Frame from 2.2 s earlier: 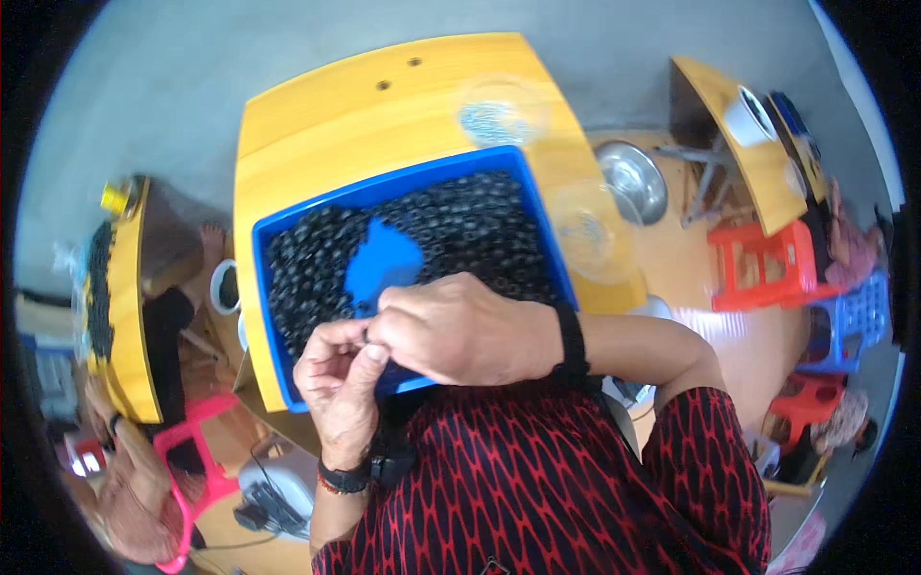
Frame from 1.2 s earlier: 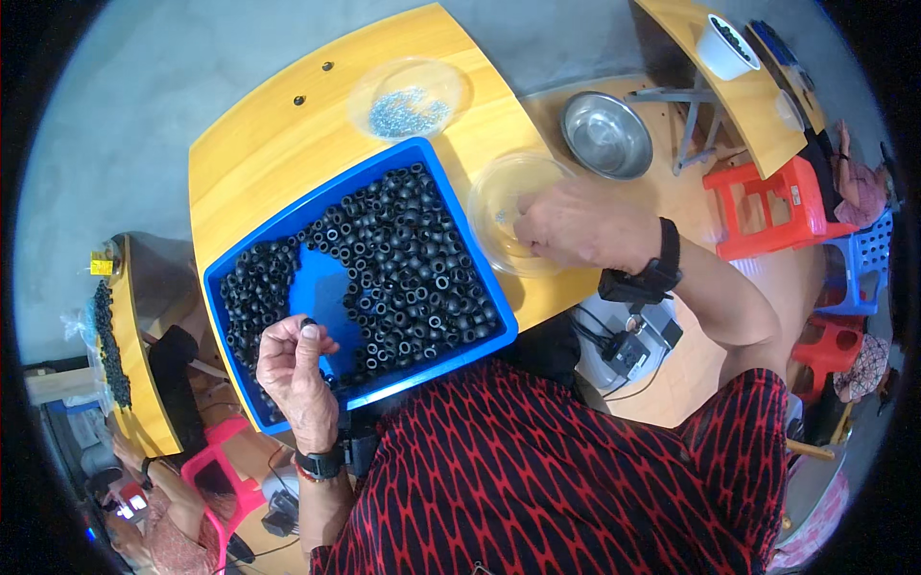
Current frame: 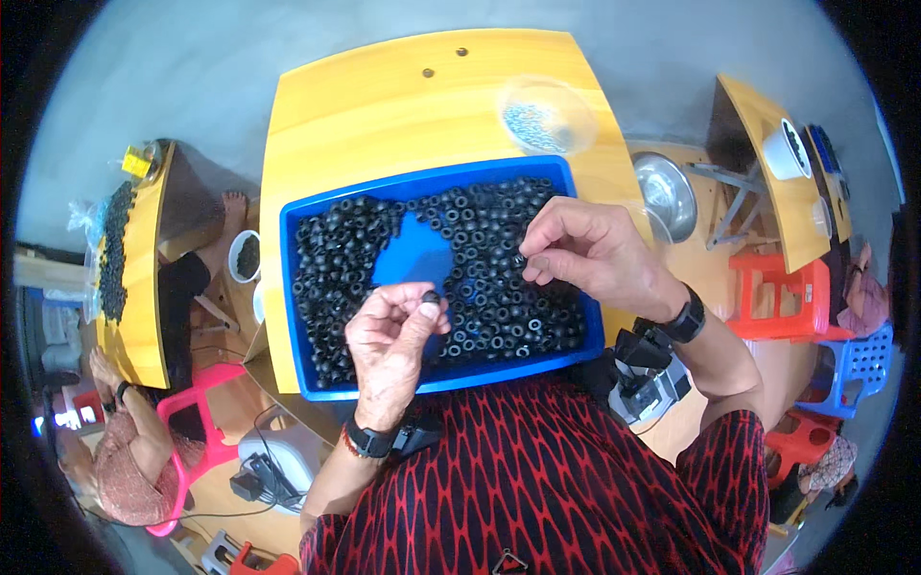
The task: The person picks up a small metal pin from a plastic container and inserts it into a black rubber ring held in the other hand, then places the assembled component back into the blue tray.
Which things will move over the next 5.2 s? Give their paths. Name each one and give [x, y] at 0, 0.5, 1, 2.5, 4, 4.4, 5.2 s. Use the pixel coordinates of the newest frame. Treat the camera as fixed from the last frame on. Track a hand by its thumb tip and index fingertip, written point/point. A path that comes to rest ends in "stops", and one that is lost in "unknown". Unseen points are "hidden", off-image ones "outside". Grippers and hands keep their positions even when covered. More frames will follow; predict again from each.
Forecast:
black rubber ring: [430, 298] [410, 309] [410, 306] [316, 309] [429, 302] [429, 302] [423, 295]
small metal pin: [521, 260] [418, 293] hidden hidden hidden hidden hidden
left hand: [432, 304]/[428, 289] [409, 318]/[406, 300] [406, 318]/[405, 304] [313, 317]/[304, 302] [423, 306]/[426, 298] [416, 304]/[423, 302] [414, 301]/[423, 302]
right hand: [535, 259]/[535, 256] [437, 286]/[418, 260] [420, 312]/[391, 297] [409, 302]/[400, 298] [443, 310]/[435, 299] [441, 314]/[426, 302] [437, 329]/[455, 301]

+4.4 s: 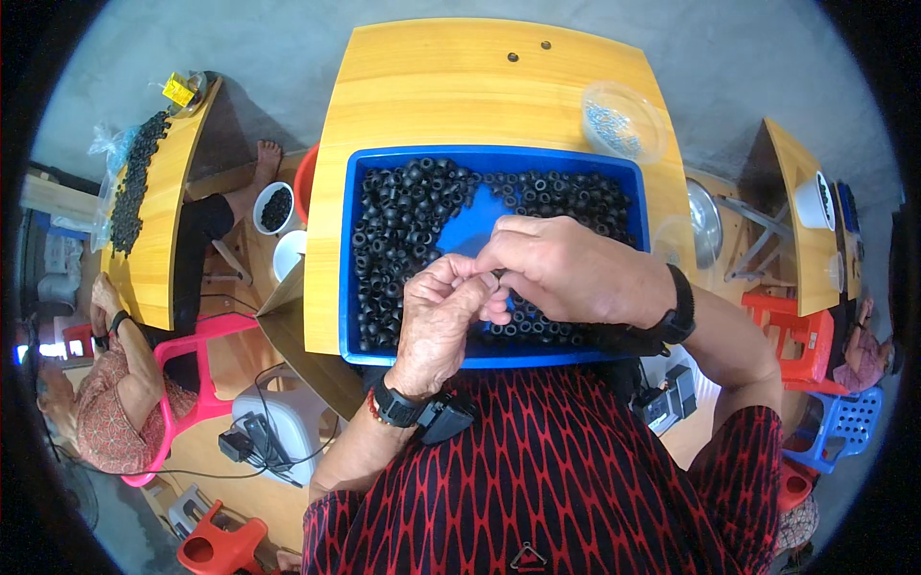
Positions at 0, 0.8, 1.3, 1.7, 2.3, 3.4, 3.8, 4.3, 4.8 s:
black rubber ring: [498, 275] [494, 267] [493, 269] [491, 273] [494, 270] [486, 265] [492, 265] [479, 266] [489, 264]
left hand: [485, 274]/[491, 274] [485, 270]/[492, 274] [489, 275]/[493, 279] [489, 278]/[493, 279] [487, 272]/[492, 271] [479, 264]/[486, 269] [477, 264]/[487, 272] stops
right hand: [514, 287]/[505, 271] [502, 302]/[523, 278] [504, 291]/[516, 271] [503, 299]/[513, 278] [502, 291]/[509, 271] [495, 286]/[506, 274] [498, 284]/[505, 262] [485, 283]/[492, 264] [498, 287]/[517, 277]

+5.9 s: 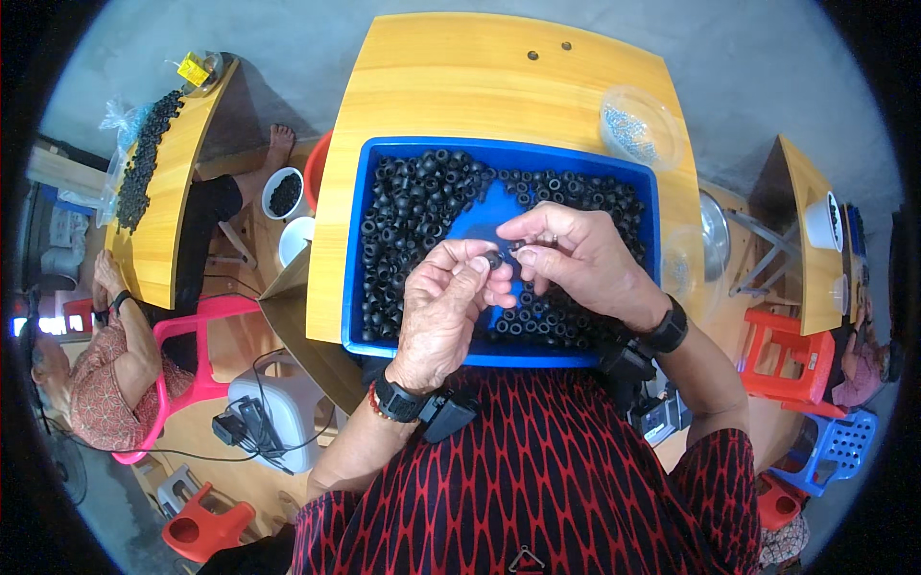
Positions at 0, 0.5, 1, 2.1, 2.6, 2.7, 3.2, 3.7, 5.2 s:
black rubber ring: [492, 259] [489, 258] [462, 246] [484, 255] [484, 256] [484, 256] [486, 256] [487, 260] [463, 237]
small metal pin: [514, 253] [518, 251] hidden [498, 246] [503, 236] [505, 235] [492, 255] hidden hidden
left hand: [479, 257]/[491, 248] [476, 259]/[490, 253] [444, 250]/[467, 236] [468, 254]/[483, 249] [470, 256]/[484, 243] [469, 254]/[483, 244] [469, 257]/[477, 245] [471, 257]/[483, 245] [449, 247]/[464, 229]
right hand: [523, 252]/[506, 237] [523, 252]/[515, 241] [490, 278]/[489, 268] [509, 243]/[496, 234] [515, 239]/[504, 232] [513, 235]/[504, 228] [500, 254]/[489, 244] [509, 262]/[496, 251] [474, 264]/[470, 252]

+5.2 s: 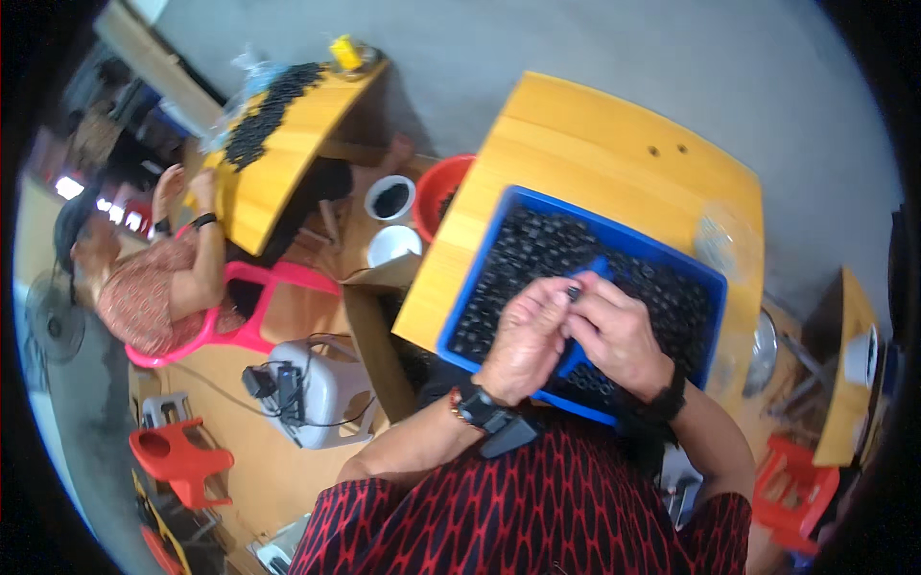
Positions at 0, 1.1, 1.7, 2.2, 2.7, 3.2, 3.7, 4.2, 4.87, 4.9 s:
black rubber ring: [573, 293] [583, 312] [584, 316] [587, 325] stops
left hand: [560, 297]/[574, 287] [575, 311]/[583, 303] [577, 313]/[583, 305] [582, 319]/[586, 314] [583, 320]/[587, 318] [587, 318]/[589, 322] [585, 322]/[586, 325] [584, 321]/[584, 324] [586, 324]/[585, 331] [586, 325]/[585, 331]
right hand: [573, 318]/[574, 307] [603, 309]/[600, 300] [605, 312]/[600, 302] [608, 322]/[606, 319] [604, 326]/[611, 328] [608, 322]/[602, 317] [604, 326]/[605, 312] [580, 348]/[603, 336] stops

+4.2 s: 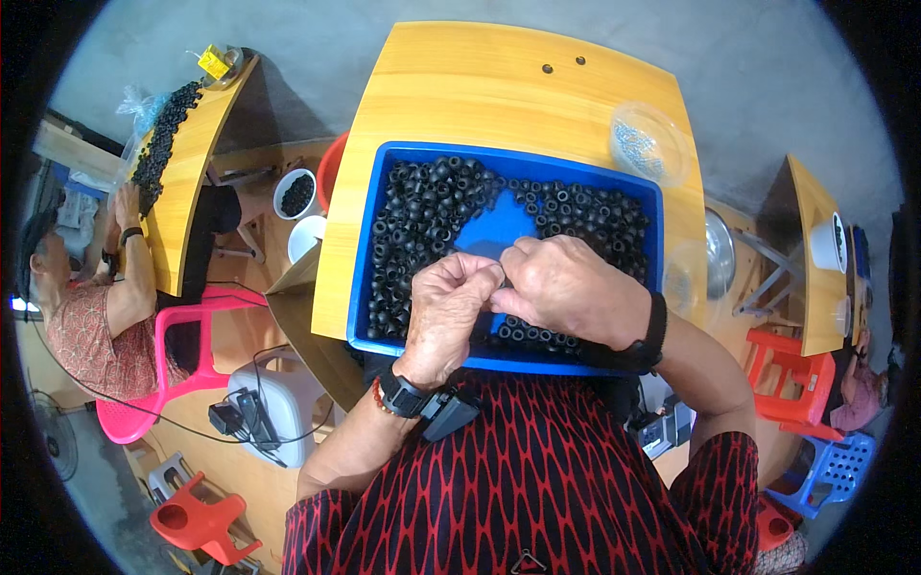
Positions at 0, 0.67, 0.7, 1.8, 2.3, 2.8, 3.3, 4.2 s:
black rubber ring: [504, 276] [505, 271] [505, 271] [500, 269] [239, 309] [305, 347] hidden hidden
black rubber ring: hidden hidden hidden hidden hidden hidden [483, 302] [479, 352]
left hand: [495, 268]/[497, 271] [499, 271]/[501, 278] [499, 272]/[501, 279] [486, 270]/[492, 270] [225, 312]/[234, 300] [298, 345]/[304, 343] [306, 347]/[313, 346] [473, 354]/[470, 338]
right hand: [499, 300]/[522, 279] [506, 294]/[526, 279] [507, 293]/[525, 280] [510, 302]/[511, 269] [485, 292]/[473, 270] [471, 306]/[463, 303] [491, 314]/[496, 296] [501, 376]/[509, 366]

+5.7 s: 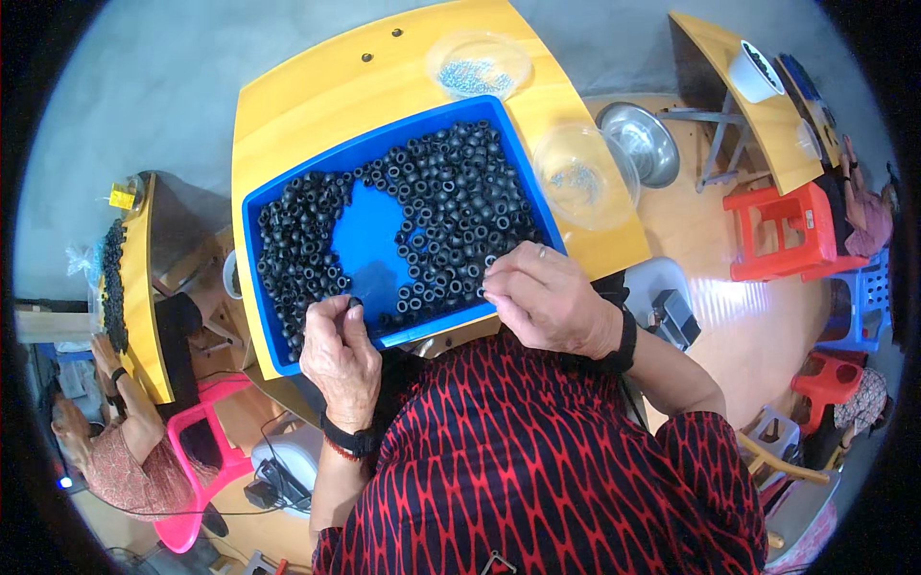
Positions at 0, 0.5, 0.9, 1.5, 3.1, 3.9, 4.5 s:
black rubber ring: [354, 303] [362, 299] [356, 304] [331, 311] [366, 268] stops
left hand: [349, 308]/[341, 303] [355, 305]/[348, 299] [350, 308]/[345, 304] [325, 313]/[321, 310] [360, 265]/[357, 268] stops
right hand: [498, 295]/[501, 289] [502, 291]/[507, 287] [496, 301]/[500, 290] [594, 200]/[589, 186] [569, 188]/[564, 174] [576, 192]/[574, 184] [583, 198]/[580, 188]

